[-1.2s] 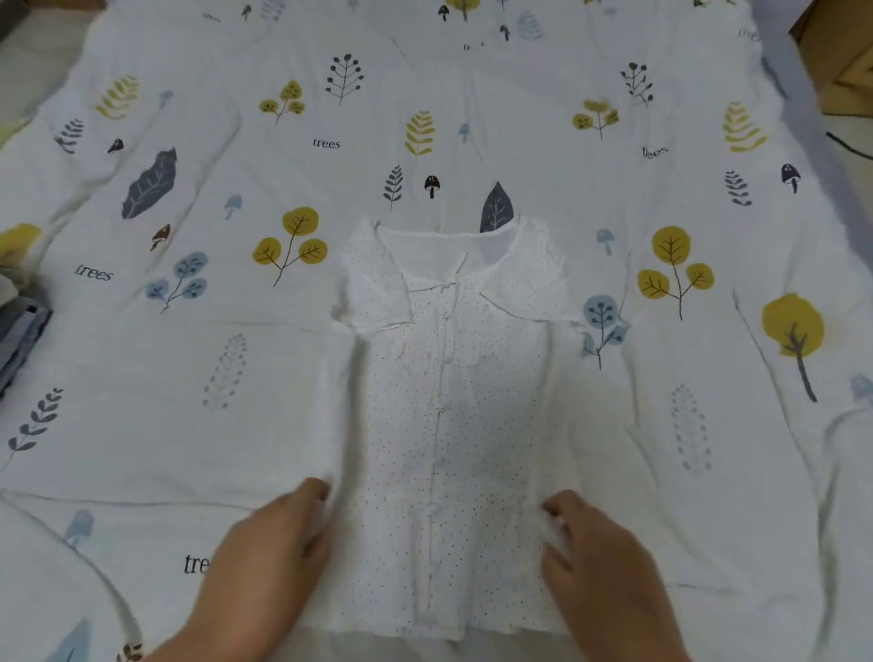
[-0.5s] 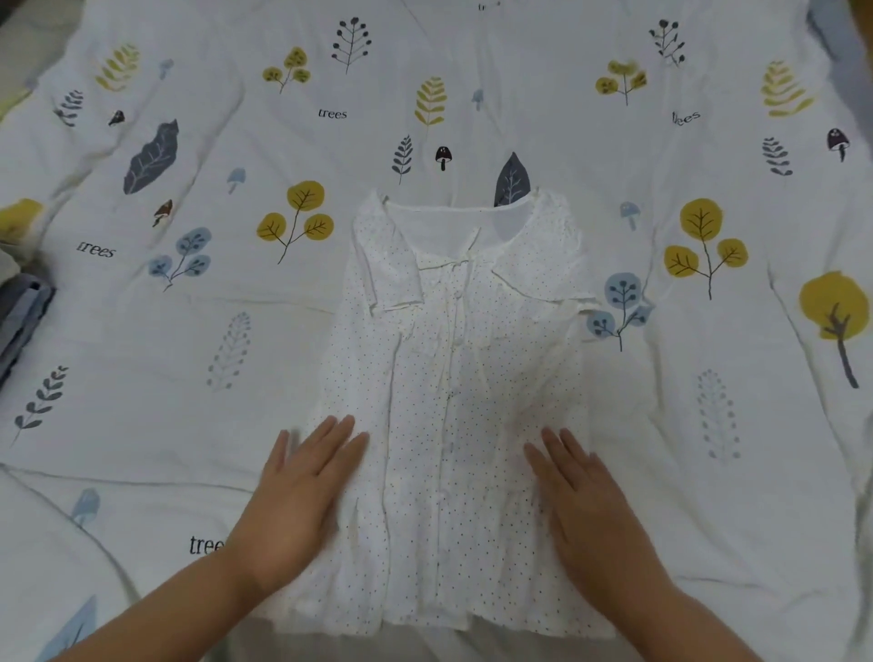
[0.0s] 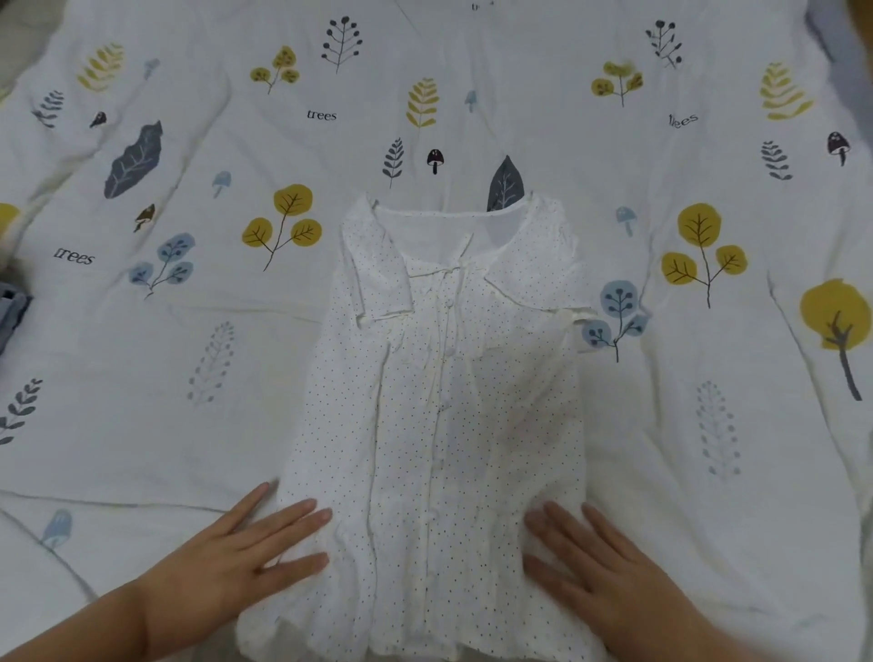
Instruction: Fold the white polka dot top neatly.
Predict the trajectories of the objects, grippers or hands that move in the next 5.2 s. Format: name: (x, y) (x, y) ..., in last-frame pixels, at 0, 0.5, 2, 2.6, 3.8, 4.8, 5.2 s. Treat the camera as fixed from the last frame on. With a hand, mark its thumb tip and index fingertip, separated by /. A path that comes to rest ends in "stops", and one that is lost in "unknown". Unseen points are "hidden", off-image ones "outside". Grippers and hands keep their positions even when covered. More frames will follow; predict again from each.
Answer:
white polka dot top: (439, 437) (448, 374) (456, 284) (381, 243) (339, 258) hidden hidden
left hand: (277, 543)/(325, 543) (272, 360)/(312, 362) (449, 281)/(454, 229) (427, 159)/(429, 188) (312, 244)/(307, 192) unknown
right hand: (550, 560)/(530, 546) (574, 349)/(560, 366) (555, 304)/(589, 291) (391, 260)/(402, 172) (375, 243)/(377, 203) unknown

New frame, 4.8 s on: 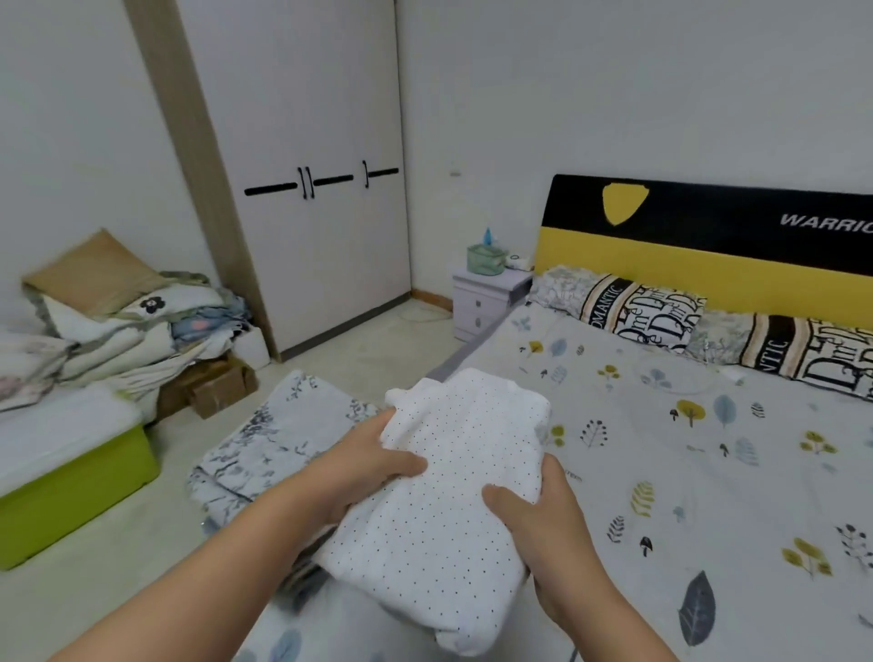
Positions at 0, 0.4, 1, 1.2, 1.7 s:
white polka dot top: (447, 502) (288, 427) (282, 422) (289, 439) (292, 441)
left hand: (425, 462)/(430, 420) (282, 404)/(280, 373) (273, 410)/(284, 382) (274, 428)/(270, 399) (292, 428)/(303, 405)
right hand: (486, 489)/(502, 458) (321, 423)/(337, 399) (299, 419)/(332, 405) (316, 431)/(349, 414) (293, 441)/(317, 417)

